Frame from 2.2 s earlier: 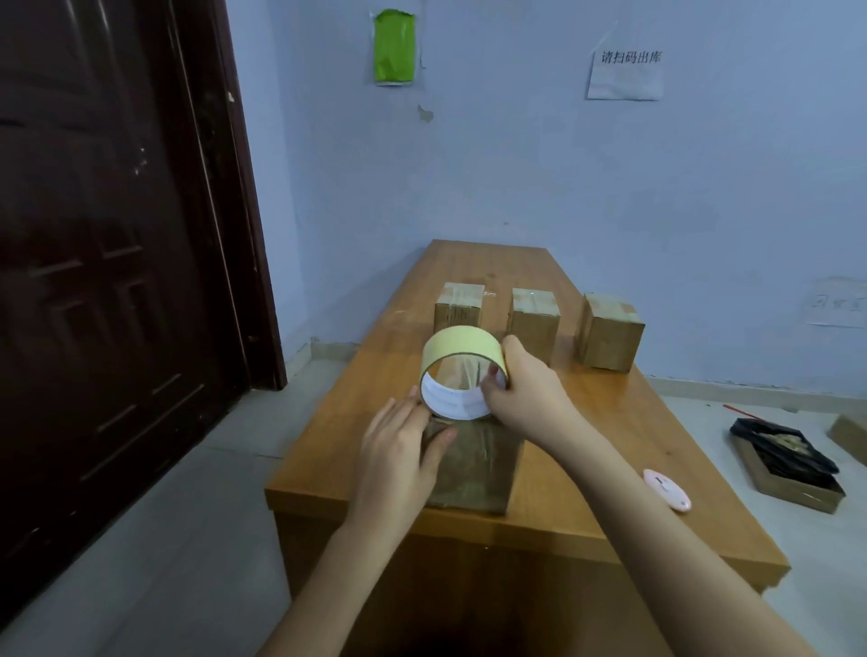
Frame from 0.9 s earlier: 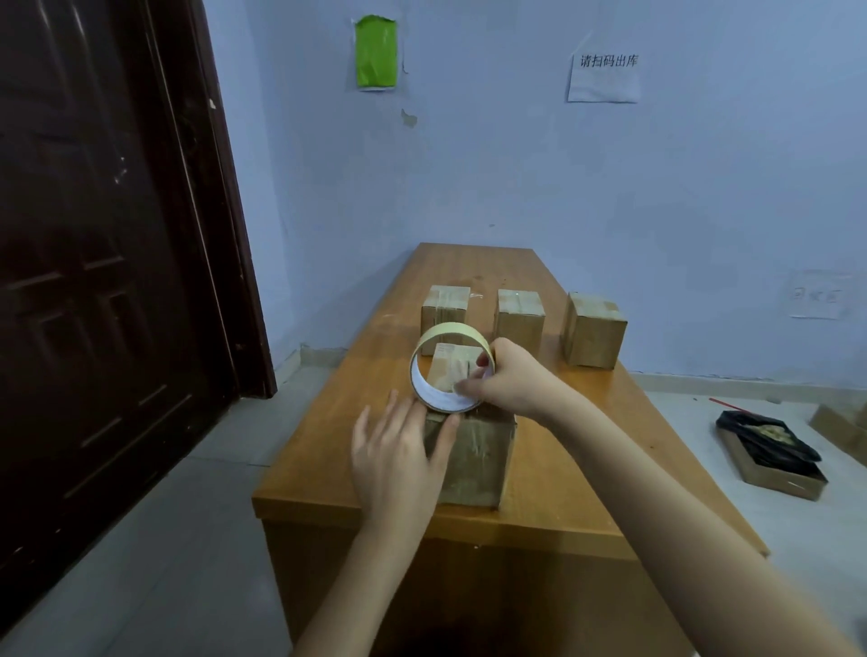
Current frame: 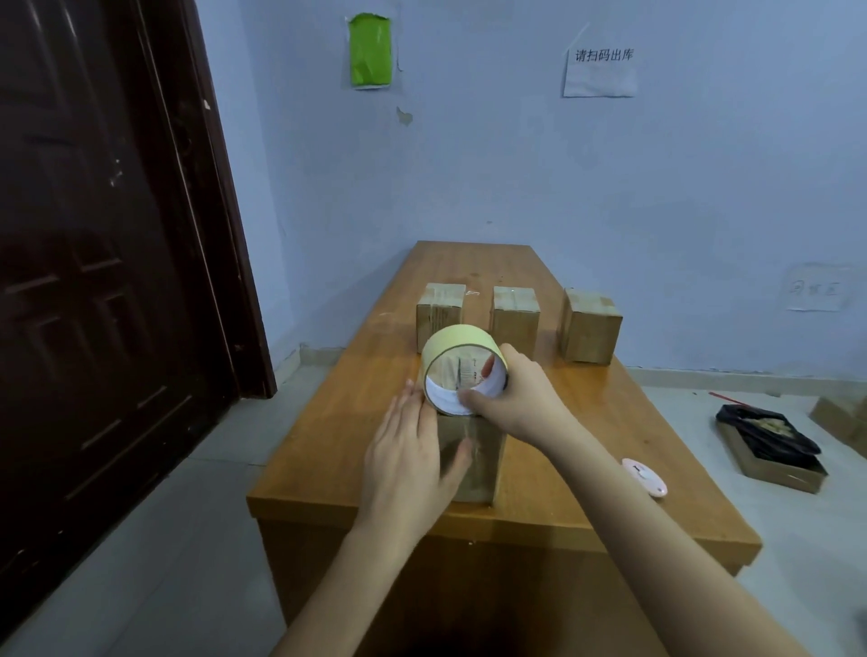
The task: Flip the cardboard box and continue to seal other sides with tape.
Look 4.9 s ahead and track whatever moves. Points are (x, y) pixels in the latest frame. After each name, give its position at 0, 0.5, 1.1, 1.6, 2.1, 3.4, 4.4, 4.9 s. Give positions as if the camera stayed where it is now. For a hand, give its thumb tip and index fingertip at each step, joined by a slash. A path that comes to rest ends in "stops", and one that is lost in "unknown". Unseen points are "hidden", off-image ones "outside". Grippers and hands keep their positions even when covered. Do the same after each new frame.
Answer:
taped cardboard box: (467, 433) (462, 427) (465, 423) (466, 420) (459, 414) (451, 404) (473, 436) (440, 440)
yellowish tape roll: (463, 370) (494, 372) (506, 375) (524, 375) (521, 377) (546, 423) (490, 383) (444, 386)
left hand: (469, 445)/(430, 398) (469, 428)/(441, 372) (492, 457)/(459, 406) (484, 460)/(459, 410) (527, 449)/(484, 386) (513, 433)/(515, 378) (440, 427)/(428, 377) (406, 468)/(393, 424)
right hand: (458, 389)/(478, 368) (510, 367)/(512, 362) (520, 379)/(519, 370) (531, 380)/(530, 372) (525, 386)/(523, 387) (524, 433)/(530, 429) (499, 383)/(502, 375) (466, 389)/(467, 366)

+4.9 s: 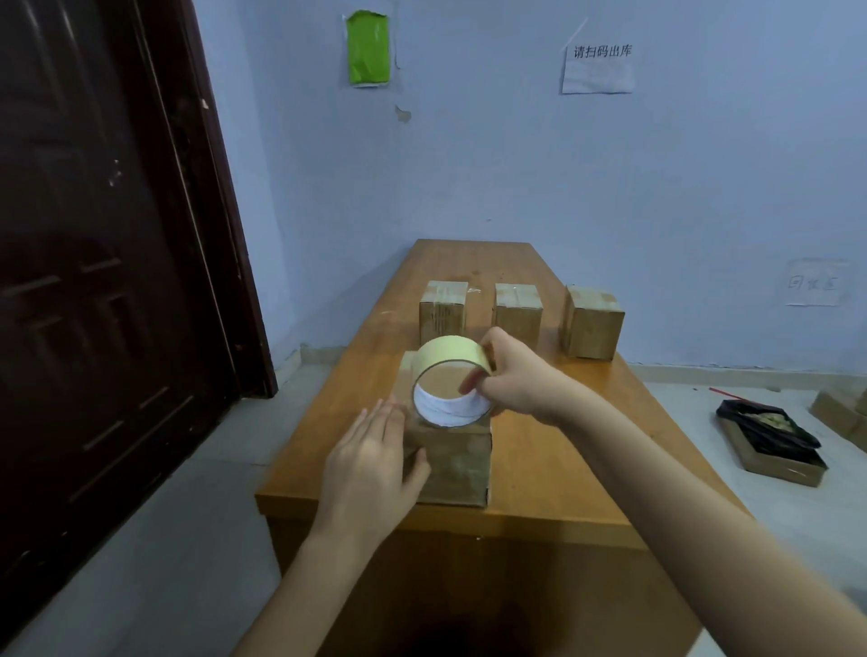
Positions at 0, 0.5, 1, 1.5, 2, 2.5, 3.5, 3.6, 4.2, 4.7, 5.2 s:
taped cardboard box: (447, 436) (450, 436) (451, 424) (448, 421) (457, 415) stops
yellowish tape roll: (451, 382) (481, 385) (515, 387) (542, 401) (551, 435) (568, 432) (588, 459) stops
small pink oval cutter: (658, 470) (658, 470) (658, 470) (658, 470) (658, 470) (658, 470) (658, 470) (658, 470) (642, 465) (657, 446) (662, 420)
left hand: (413, 464)/(400, 421) (433, 469)/(408, 419) (438, 414)/(416, 367) (448, 471)/(448, 419) (473, 455)/(468, 414) (508, 443)/(495, 379) (503, 429)/(501, 381) (505, 429)/(501, 381) (507, 436)/(496, 394) stops
right hand: (472, 385)/(473, 362) (500, 389)/(497, 381) (507, 405)/(512, 401) (550, 408)/(548, 401) (545, 433)/(552, 417) (553, 406)/(542, 393) (488, 455)/(497, 392) (489, 456)/(495, 394) (638, 454)/(654, 471) (639, 452)/(639, 454) (643, 401)/(631, 430)

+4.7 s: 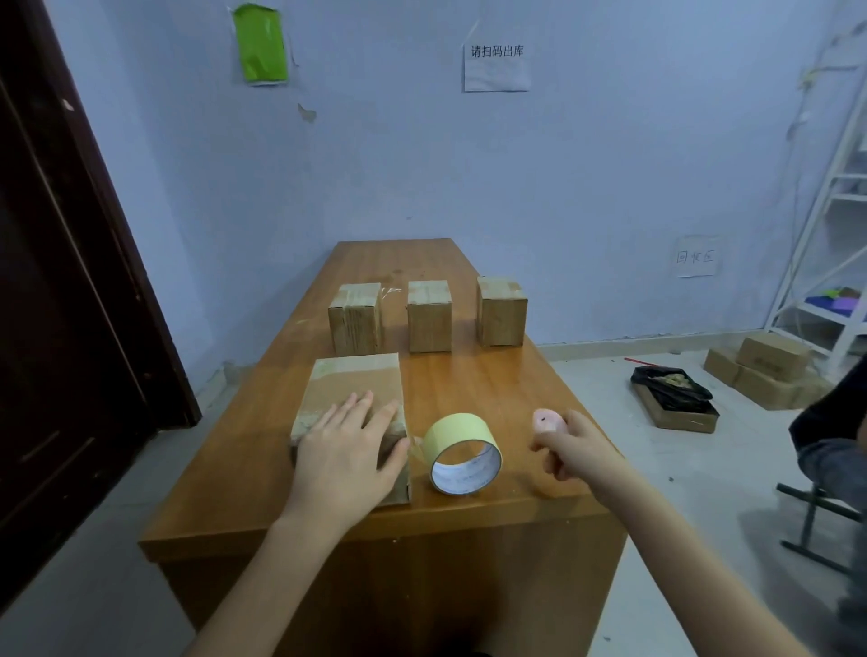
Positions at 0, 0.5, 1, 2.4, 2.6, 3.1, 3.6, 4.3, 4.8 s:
yellowish tape roll: (462, 454) (462, 454) (462, 454) (462, 454) (462, 454) (462, 454) (462, 454) (462, 454) (447, 467)
small pink oval cutter: (547, 423) (536, 399) (447, 413) (425, 450) (427, 457) (534, 420) (567, 421) (556, 442) (548, 455)
left hand: (406, 433)/(396, 390) (407, 432)/(396, 389) (405, 432)/(397, 387) (399, 427)/(397, 380) (394, 422)/(396, 379) (391, 426)/(391, 386) (391, 431)/(388, 402) (404, 434)/(394, 395) (403, 427)/(397, 382)
right hand: (536, 430)/(538, 431) (527, 383)/(520, 411) (439, 409)/(433, 408) (423, 436)/(414, 435) (426, 443)/(415, 445) (520, 406)/(523, 404) (566, 415)/(567, 415) (492, 379)/(499, 378) (418, 431)/(410, 443)

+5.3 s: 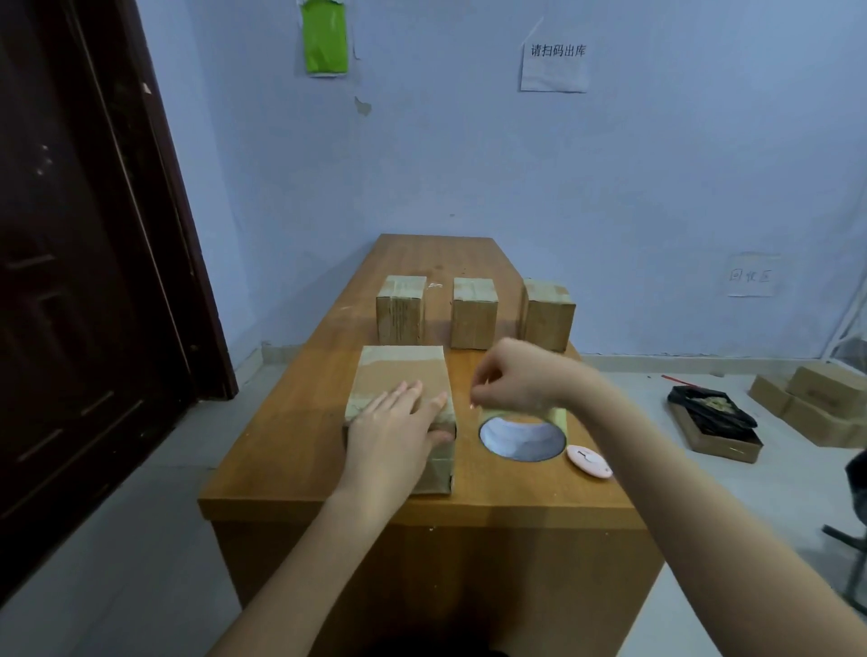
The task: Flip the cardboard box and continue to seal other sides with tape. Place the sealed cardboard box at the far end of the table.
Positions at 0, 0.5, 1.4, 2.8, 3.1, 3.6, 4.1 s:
taped cardboard box: (401, 405) (403, 406) (400, 422) (450, 402) (379, 376) (310, 337) (312, 302)
yellowish tape roll: (523, 431) (536, 443) (554, 459) (554, 459) (554, 459) (554, 459) hidden
left hand: (452, 421)/(448, 374) (455, 420)/(447, 374) (341, 381)/(335, 356) (439, 362)/(424, 367) (363, 334)/(346, 340) (296, 297)/(292, 312) (302, 274)/(300, 281)
right hand: (467, 393)/(471, 405) (505, 416)/(504, 409) (436, 391)/(437, 358) (459, 366)/(487, 359) (383, 335)/(421, 327) (313, 300)/(347, 288) (317, 276)/(339, 271)

